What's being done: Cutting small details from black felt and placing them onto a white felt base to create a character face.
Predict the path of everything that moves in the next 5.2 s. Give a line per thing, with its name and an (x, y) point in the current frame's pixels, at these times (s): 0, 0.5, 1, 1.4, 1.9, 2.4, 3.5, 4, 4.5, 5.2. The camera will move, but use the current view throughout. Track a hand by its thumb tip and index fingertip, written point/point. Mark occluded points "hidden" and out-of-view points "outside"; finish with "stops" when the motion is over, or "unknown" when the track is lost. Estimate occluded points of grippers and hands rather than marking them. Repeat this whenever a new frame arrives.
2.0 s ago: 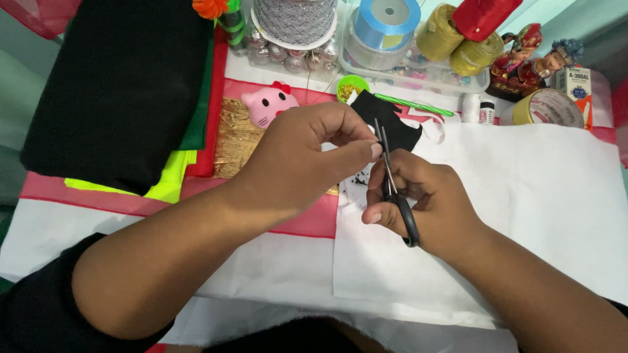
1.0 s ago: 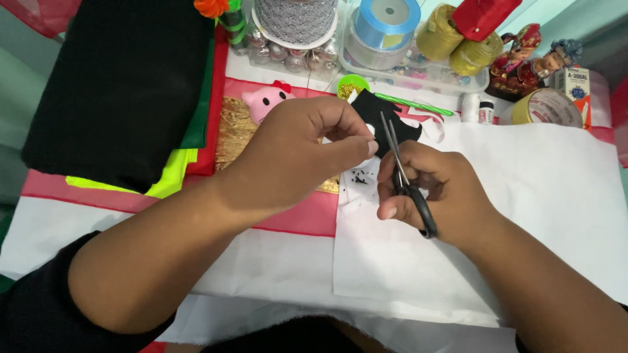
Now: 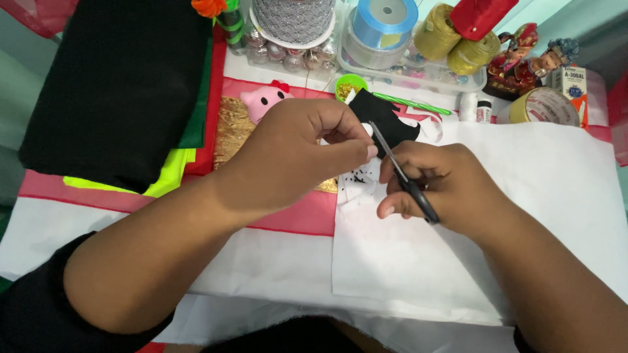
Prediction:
black-handled scissors: (400, 173) (439, 149) (434, 154) (414, 163) (406, 166) (425, 156) (399, 169) (400, 129) (377, 124) (399, 171)
small black felt oval: (376, 146) (381, 150) (388, 163) (381, 181) (377, 187) (385, 173) (377, 192) (370, 147) (357, 144) (355, 143)
left hand: (369, 148)/(357, 162) (376, 147)/(367, 158) (384, 162)/(380, 173) (370, 167)/(374, 172) (364, 183)/(370, 192) (372, 175)/(378, 179) (365, 189)/(366, 194) (321, 179)/(317, 174) (312, 176)/(319, 175) (295, 175)/(307, 190)
right hand: (381, 214)/(389, 187) (396, 171)/(410, 145) (394, 167)/(413, 147) (393, 184)/(397, 168) (393, 190)/(393, 173) (396, 175)/(402, 156) (385, 189)/(388, 174) (375, 143)/(384, 123) (366, 139)/(369, 126) (396, 194)/(400, 191)

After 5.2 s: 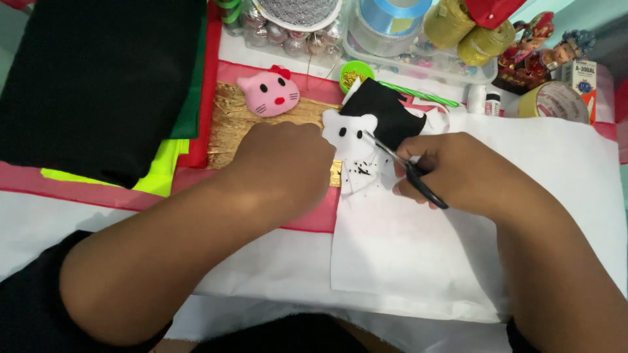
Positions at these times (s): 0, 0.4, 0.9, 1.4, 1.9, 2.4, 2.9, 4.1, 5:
black-handled scissors: (404, 165) (400, 166) (401, 159) (417, 150) (429, 131) (429, 129) (424, 135) (457, 144) (397, 167)
small black felt oval: (342, 131) (342, 131) (342, 131) (342, 131) (341, 131) (358, 136) (382, 144) (395, 130) (389, 117)
left hand: (295, 167)/(306, 182) (304, 178)/(306, 181) (315, 170)/(311, 170) (318, 128)/(343, 113) (328, 130)/(340, 124) (332, 122)/(335, 132) (368, 139)/(374, 149) (388, 134)/(386, 140) (379, 123)/(378, 133)
right hand: (401, 189)/(404, 186) (387, 190)/(390, 187) (387, 184)/(390, 181) (414, 171)/(408, 178) (401, 152)/(410, 149) (399, 148)/(409, 136) (384, 152)/(402, 124) (419, 169)/(418, 138) (363, 191)/(378, 179)

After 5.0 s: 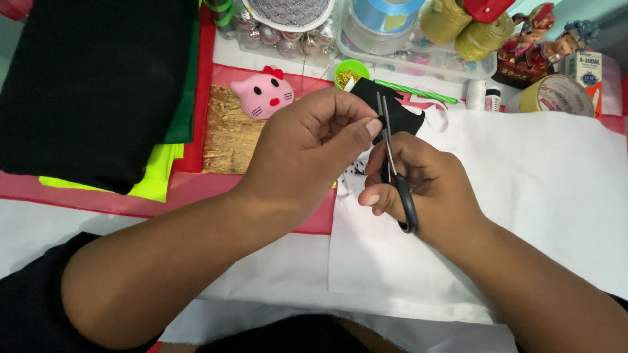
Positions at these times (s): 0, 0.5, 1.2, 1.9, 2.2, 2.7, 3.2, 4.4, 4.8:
black-handled scissors: (392, 169) (391, 166) (395, 167) (408, 174) (400, 174) (402, 174) (401, 173) (407, 174) (407, 170)
small black felt oval: (381, 120) (378, 118) (377, 123) (381, 140) (380, 139) (381, 139) (381, 141) (382, 145) (382, 139)
left hand: (372, 125)/(371, 135) (369, 122)/(369, 134) (368, 128)/(362, 141) (369, 144)/(366, 157) (368, 147)/(364, 159) (372, 146)/(369, 160) (371, 149)/(367, 165) (366, 149)/(372, 163) (377, 145)/(376, 163)
right hand: (358, 194)/(374, 181) (360, 194)/(372, 176) (359, 196)/(379, 175) (382, 215)/(393, 184) (376, 215)/(389, 183) (379, 213)/(386, 183) (378, 212)/(386, 183) (386, 217)/(392, 183) (384, 211)/(391, 178)

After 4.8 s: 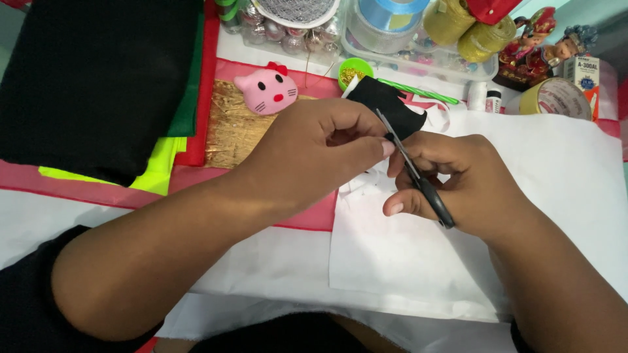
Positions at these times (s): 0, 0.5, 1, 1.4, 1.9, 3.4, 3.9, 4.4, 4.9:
black-handled scissors: (412, 170) (414, 166) (408, 169) (404, 169) (405, 167) (452, 143) (411, 176) (474, 146) (405, 172)
small black felt oval: (390, 138) (387, 127) (387, 129) (387, 134) (385, 133) (388, 177) (396, 167) (404, 158) (383, 119)
left hand: (384, 144)/(382, 162) (383, 133)/(378, 154) (380, 135)/(377, 155) (381, 139)/(381, 167) (371, 139)/(369, 158) (371, 178)/(344, 192) (364, 193)/(359, 214) (392, 161)/(403, 156) (375, 122)/(372, 135)
right hand: (388, 210)/(395, 177) (387, 208)/(400, 177) (384, 208)/(394, 178) (381, 207)/(390, 176) (380, 205)/(395, 177) (407, 170)/(422, 148) (393, 198)/(406, 184) (413, 162)/(446, 144) (379, 205)/(379, 176)

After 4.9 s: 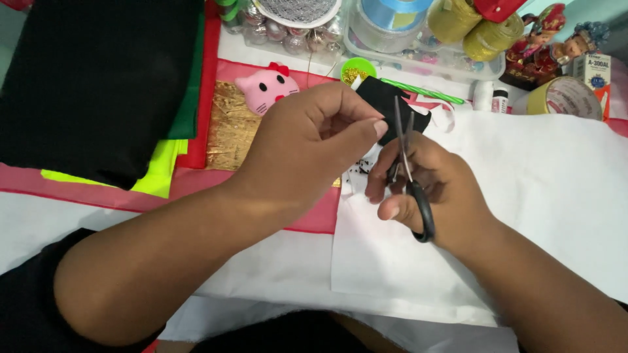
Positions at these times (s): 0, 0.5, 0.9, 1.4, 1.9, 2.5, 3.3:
black-handled scissors: (407, 175) (401, 176) (400, 173) (398, 172) (394, 172) (402, 170) (405, 176)
left hand: (377, 124)/(373, 137) (383, 132)/(377, 147) (385, 133)/(379, 146) (380, 133)/(373, 145) (375, 130)/(368, 142) (374, 129)/(368, 139) (368, 139)/(358, 147)
right hand: (380, 208)/(381, 178) (376, 205)/(379, 173) (371, 199)/(379, 176) (364, 200)/(380, 177) (362, 200)/(375, 179) (370, 201)/(379, 179) (379, 214)/(388, 184)

